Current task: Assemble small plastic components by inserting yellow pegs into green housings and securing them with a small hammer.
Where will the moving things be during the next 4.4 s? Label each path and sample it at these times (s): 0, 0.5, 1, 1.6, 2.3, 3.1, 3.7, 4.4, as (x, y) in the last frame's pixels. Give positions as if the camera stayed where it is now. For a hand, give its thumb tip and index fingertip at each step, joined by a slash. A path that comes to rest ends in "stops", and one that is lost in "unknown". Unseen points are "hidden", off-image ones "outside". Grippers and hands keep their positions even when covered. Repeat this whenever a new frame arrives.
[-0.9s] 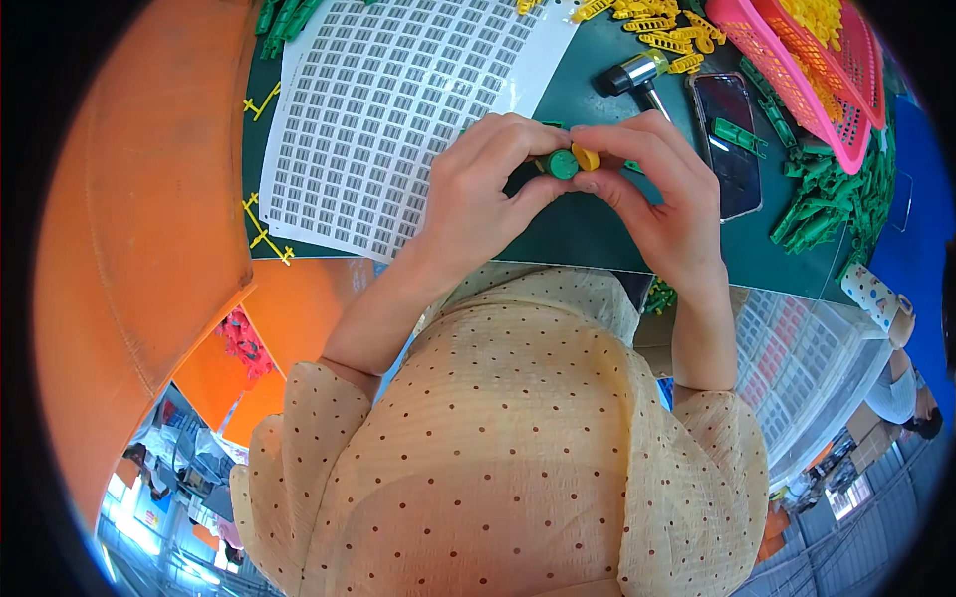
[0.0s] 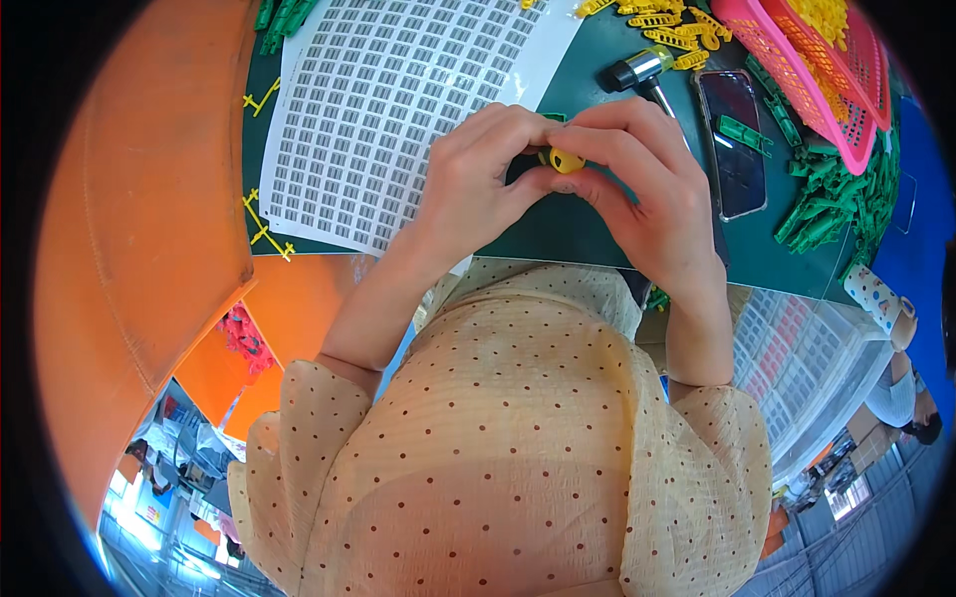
small hammer with black handle: (662, 101) (662, 101) (670, 116) (802, 242) (659, 120) (661, 135) stops
round yellow plastic cap: (565, 160) (567, 157) (567, 160) (568, 156) (591, 180) hidden hidden hidden
green housing with round end: (547, 157) (547, 155) (548, 157) (548, 155) (570, 177) hidden hidden hidden
yellow ribbed plastic insert: (690, 60) (690, 60) (690, 60) (690, 60) (690, 60) (690, 60) (690, 60) (706, 73)
left hand: (562, 170)/(555, 140) (565, 172)/(554, 142) (572, 176)/(566, 138) (570, 173)/(565, 138) (592, 195)/(585, 163) (491, 107)/(487, 98) (404, 29)/outside (554, 164)/(564, 131)
right hand: (573, 173)/(565, 139) (561, 183)/(563, 134) (679, 165)/(694, 138) (703, 270)/(685, 251) (685, 156)/(698, 132) (783, 260)/(791, 253) (664, 173)/(669, 166) (697, 85)/(704, 66)

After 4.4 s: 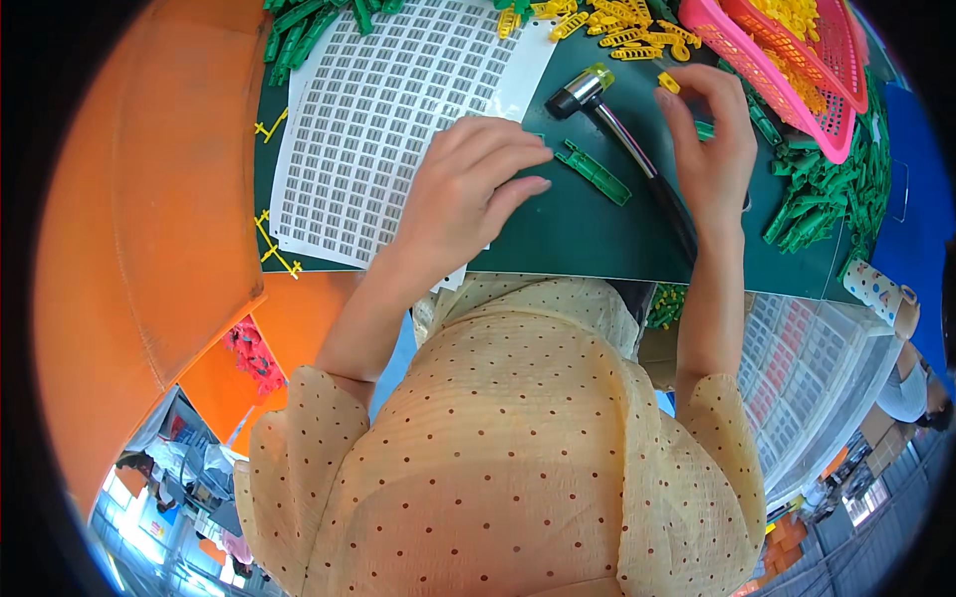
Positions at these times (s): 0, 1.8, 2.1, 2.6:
long green housing shell: (595, 173) (589, 181) (573, 208) (563, 209)
yellow ribbed plastic insert: (669, 82) (629, 166) (601, 198) (631, 183)
left hand: (534, 184)/(540, 152) (562, 183)/(568, 155) (566, 198)/(571, 170) (546, 189)/(563, 164)
right hand: (665, 95)/(669, 75) (628, 189)/(630, 171) (609, 215)/(611, 196) (631, 203)/(639, 182)

